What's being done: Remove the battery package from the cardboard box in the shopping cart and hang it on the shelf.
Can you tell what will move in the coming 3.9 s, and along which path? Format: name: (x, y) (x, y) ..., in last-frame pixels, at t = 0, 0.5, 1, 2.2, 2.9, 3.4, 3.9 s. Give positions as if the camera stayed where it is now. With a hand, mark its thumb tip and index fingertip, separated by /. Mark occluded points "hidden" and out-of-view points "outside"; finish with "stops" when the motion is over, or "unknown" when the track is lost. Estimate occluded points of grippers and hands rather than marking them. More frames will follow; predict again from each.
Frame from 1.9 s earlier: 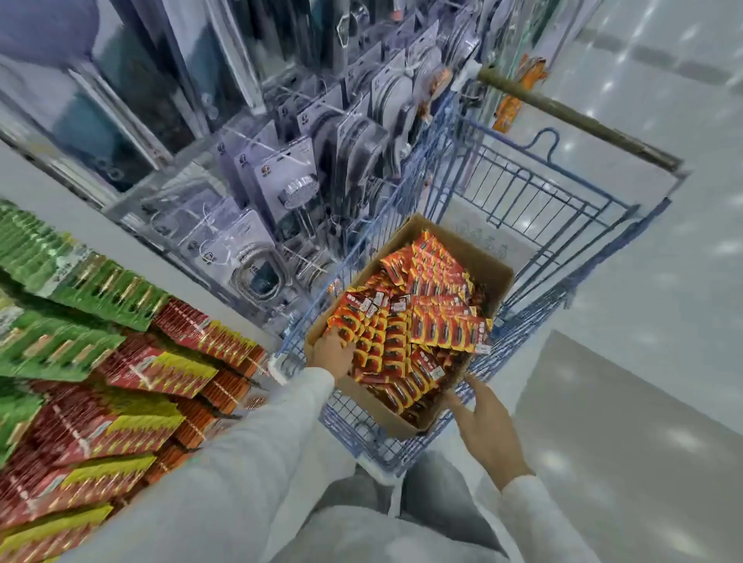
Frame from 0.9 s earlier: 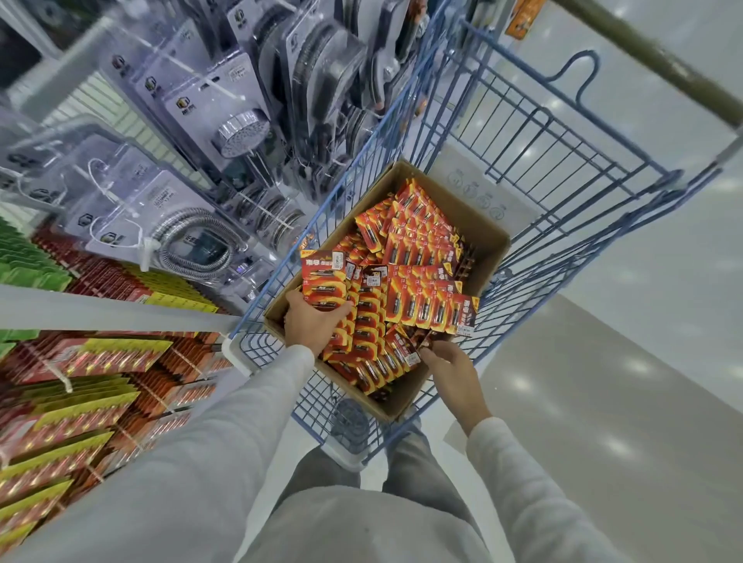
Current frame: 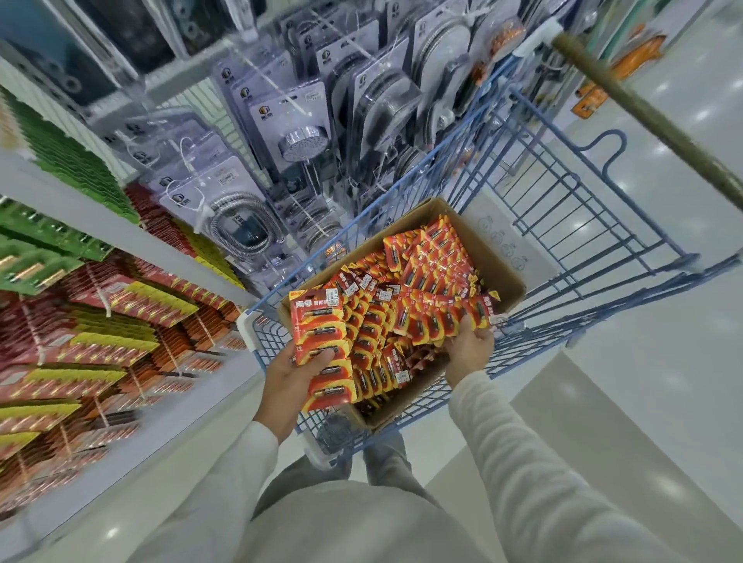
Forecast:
red and yellow battery pack: (322, 348) (209, 342) outside hidden outside outside outside
red and yellow battery pack: (443, 319) (350, 259) outside outside outside outside outside
left hand: (328, 344)/(319, 333) (215, 342)/(209, 324) outside unknown
right hand: (465, 314)/(468, 319) (365, 240)/(360, 234) outside outside unknown

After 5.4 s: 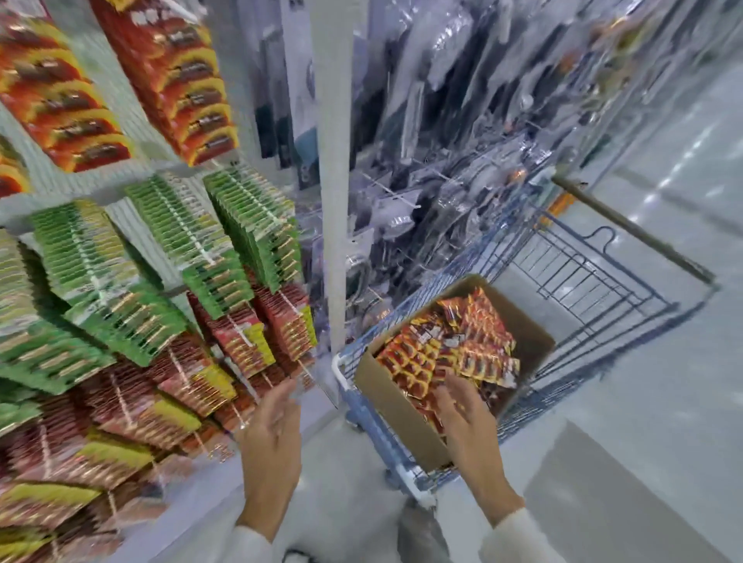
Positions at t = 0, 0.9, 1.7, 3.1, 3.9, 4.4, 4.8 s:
red and yellow battery pack: hidden (410, 342) (403, 361) (357, 367) (333, 342) (214, 347) (54, 343)
red and yellow battery pack: hidden (428, 360) (428, 360) (425, 351) (434, 313) (320, 300) (157, 299)
left hand: (302, 400)/(307, 382) (413, 343)/(408, 337) (429, 358)/(398, 359) (372, 347)/(363, 345) (336, 332)/(342, 327) (169, 356)/(187, 339) outside
right hand: (445, 385)/(445, 374) (517, 382)/(514, 379) (492, 376)/(490, 373) (415, 351)/(415, 354) (453, 288)/(436, 288) (333, 267)/(312, 271) (164, 266)/(144, 265)

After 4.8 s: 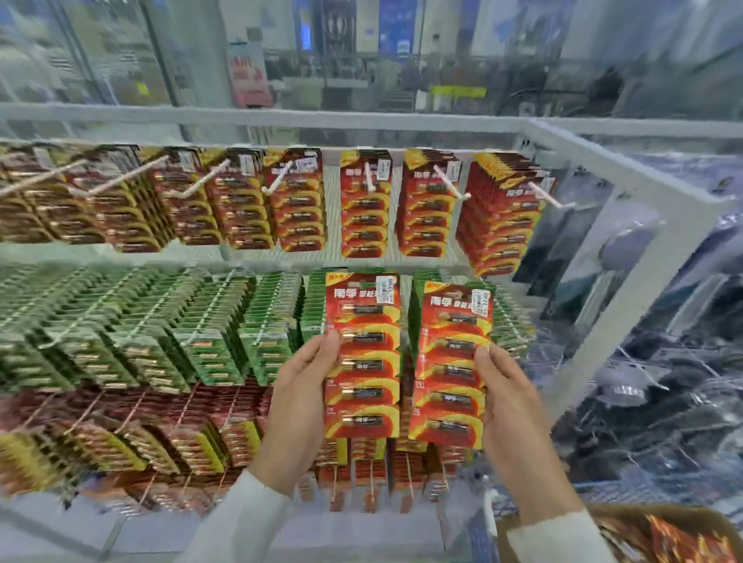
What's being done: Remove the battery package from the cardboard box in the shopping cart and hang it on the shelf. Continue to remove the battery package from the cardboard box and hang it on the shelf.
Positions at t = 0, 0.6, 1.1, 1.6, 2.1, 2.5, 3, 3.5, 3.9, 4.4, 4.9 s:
red and yellow battery pack: (362, 354) (367, 274) (372, 265) (364, 222) stops
red and yellow battery pack: (450, 364) (433, 331) (445, 330) (468, 273) (444, 243) (430, 215) stops
left hand: (332, 336)/(352, 335) (333, 249)/(357, 251) (347, 237)/(367, 240) (345, 202)/(362, 209) (345, 200)/(362, 205) (342, 203)/(349, 206) (331, 242)/(335, 239) (380, 380)/(389, 372) (470, 502)/(478, 494) outside outside
right hand: (474, 347)/(459, 340) (456, 312)/(444, 307) (469, 305)/(453, 301) (498, 246)/(479, 243) (469, 221)/(450, 224) (452, 207)/(439, 214) (458, 251)/(463, 244) (543, 436)/(536, 424) outside outside outside

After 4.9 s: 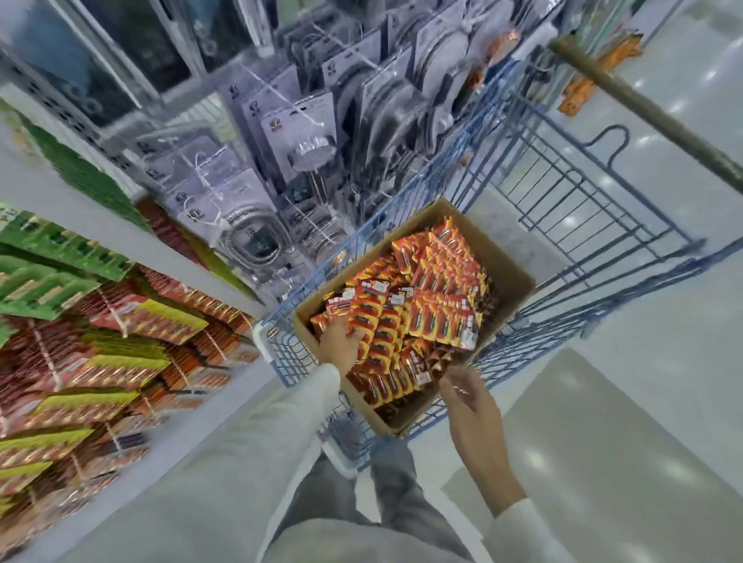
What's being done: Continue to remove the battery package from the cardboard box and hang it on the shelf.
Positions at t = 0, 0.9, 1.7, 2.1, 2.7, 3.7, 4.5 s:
red and yellow battery pack: (365, 319) (358, 317) (295, 367) (291, 367) (210, 365) outside hidden
red and yellow battery pack: (389, 331) (389, 331) (376, 324) (394, 319) (344, 311) outside outside
left hand: (360, 329)/(352, 320) (360, 322)/(346, 316) (292, 366)/(288, 362) (289, 367)/(286, 361) (193, 387)/(198, 368) outside unknown
right hand: (443, 378)/(443, 370) (400, 350)/(407, 343) (367, 339)/(401, 321) (394, 333)/(405, 325) (339, 324)/(342, 299) outside outside

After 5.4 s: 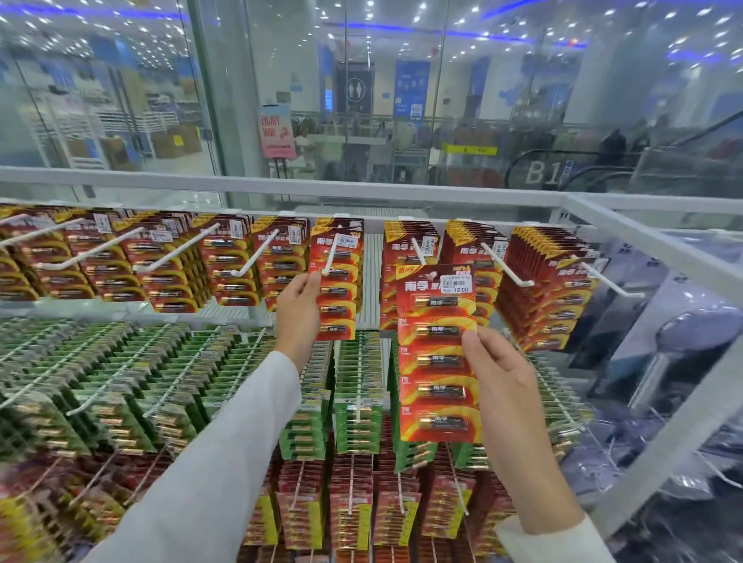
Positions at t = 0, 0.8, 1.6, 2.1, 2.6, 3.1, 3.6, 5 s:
red and yellow battery pack: (439, 352) (410, 292) (416, 273) stops
left hand: (315, 270)/(330, 277) (317, 269)/(332, 273) (307, 305)/(307, 297) (356, 440)/(367, 429) outside outside outside outside
right hand: (470, 330)/(444, 335) (436, 279)/(421, 285) (432, 319)/(433, 307) (530, 490)/(525, 474) outside outside outside outside

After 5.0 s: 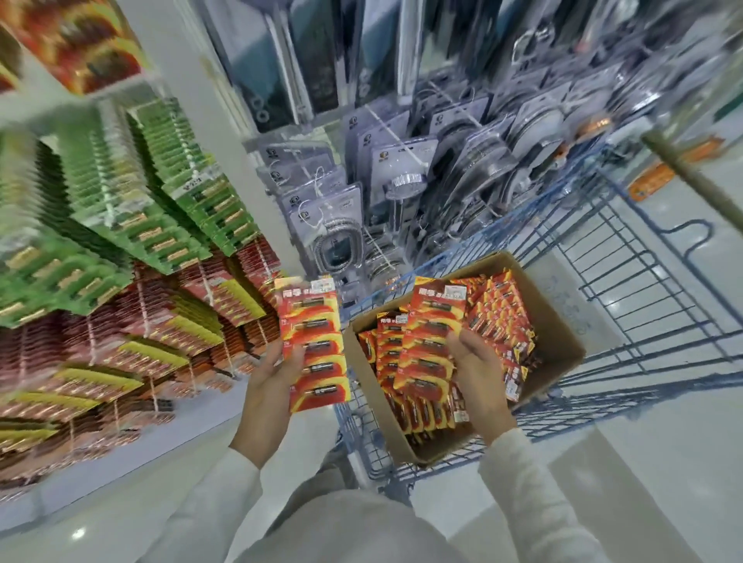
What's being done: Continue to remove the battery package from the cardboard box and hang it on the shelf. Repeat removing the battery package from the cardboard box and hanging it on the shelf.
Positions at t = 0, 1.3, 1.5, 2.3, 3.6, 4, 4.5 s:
red and yellow battery pack: (313, 342) outside outside outside outside outside outside
red and yellow battery pack: (431, 339) outside outside outside outside outside outside
left hand: (298, 344)/(307, 332) outside outside outside outside outside (103, 360)/(119, 349)
right hand: (452, 332)/(440, 333) outside outside outside outside (59, 43)/(93, 26) (261, 355)/(259, 345)

